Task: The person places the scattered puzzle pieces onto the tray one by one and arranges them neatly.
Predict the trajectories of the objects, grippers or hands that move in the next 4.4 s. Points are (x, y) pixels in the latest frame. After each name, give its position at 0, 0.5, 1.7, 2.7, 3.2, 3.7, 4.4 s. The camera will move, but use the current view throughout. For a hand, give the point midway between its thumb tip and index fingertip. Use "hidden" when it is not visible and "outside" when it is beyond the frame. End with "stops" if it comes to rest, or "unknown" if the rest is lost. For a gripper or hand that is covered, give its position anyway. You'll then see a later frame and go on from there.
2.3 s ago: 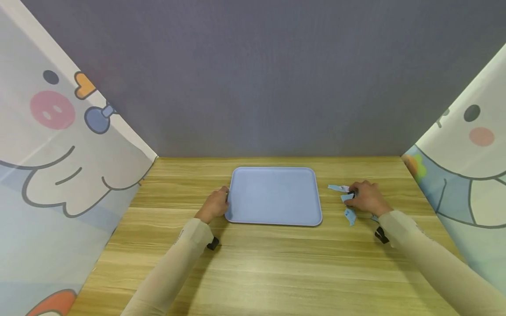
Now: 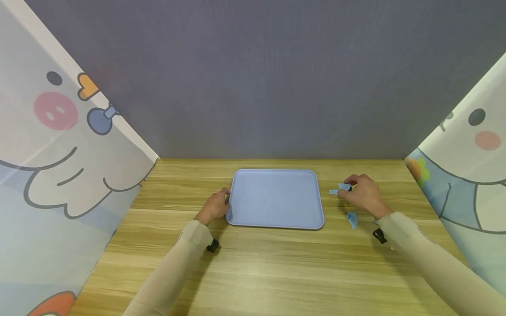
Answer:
light blue triangular puzzle piece: (344, 187) (345, 183) (304, 182) (256, 185) (245, 187) stops
right hand: (346, 189) (348, 186) (305, 185) (257, 189) (245, 190) (245, 193) (264, 180)

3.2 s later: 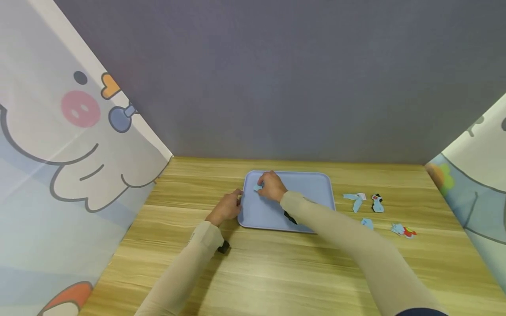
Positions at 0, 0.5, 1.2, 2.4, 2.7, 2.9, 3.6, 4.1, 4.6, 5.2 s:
narrow light blue puzzle piece: (357, 205) (357, 205) (357, 205) (357, 205) (357, 205) (357, 205) (358, 206) (358, 207) (356, 203) (336, 192)
right hand: (257, 191) (258, 194) (277, 182) (335, 179) (350, 184) (355, 189) (360, 209) (358, 211) (358, 206) (336, 196)

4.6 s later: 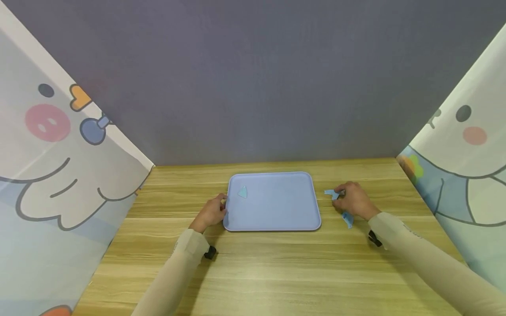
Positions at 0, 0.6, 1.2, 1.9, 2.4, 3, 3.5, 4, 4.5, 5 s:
narrow light blue puzzle piece: (335, 196) (315, 187) (294, 186) (265, 190) (255, 192) stops
right hand: (337, 199) (316, 191) (293, 188) (263, 193) (253, 196) (255, 199) (273, 191) (303, 184) (339, 194) (358, 204)

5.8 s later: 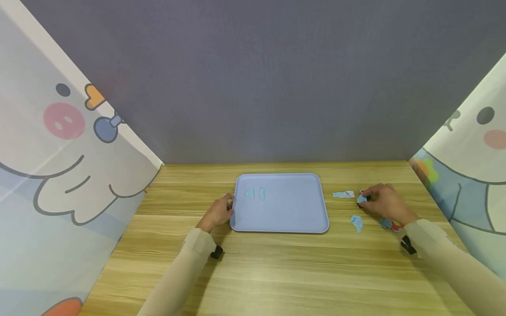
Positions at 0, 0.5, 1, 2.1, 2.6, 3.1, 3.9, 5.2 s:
blue puzzle piece with red tip: (362, 198) (345, 190) (315, 188) (273, 193) stops
right hand: (366, 203) (350, 197) (319, 196) (275, 200) (272, 199) (273, 196) (318, 187) (365, 204)

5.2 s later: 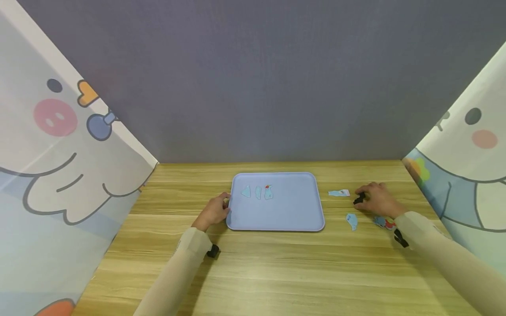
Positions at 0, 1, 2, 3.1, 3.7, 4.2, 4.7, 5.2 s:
yellow patterned puzzle piece with black back: (360, 197) (340, 184) (293, 184) (280, 188) (284, 191) stops
right hand: (360, 203) (340, 186) (290, 189) (281, 193) (287, 195) (296, 190) (316, 181) (337, 185)

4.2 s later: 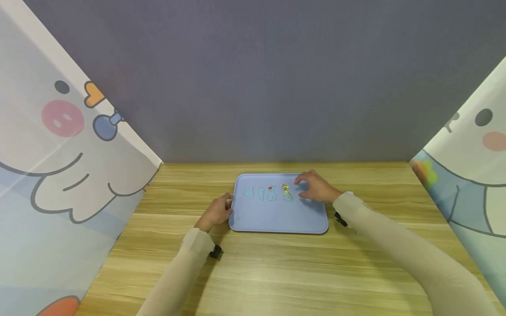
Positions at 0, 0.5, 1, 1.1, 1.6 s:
right hand: (299, 192) (320, 183) (341, 187) (344, 189) (351, 199)

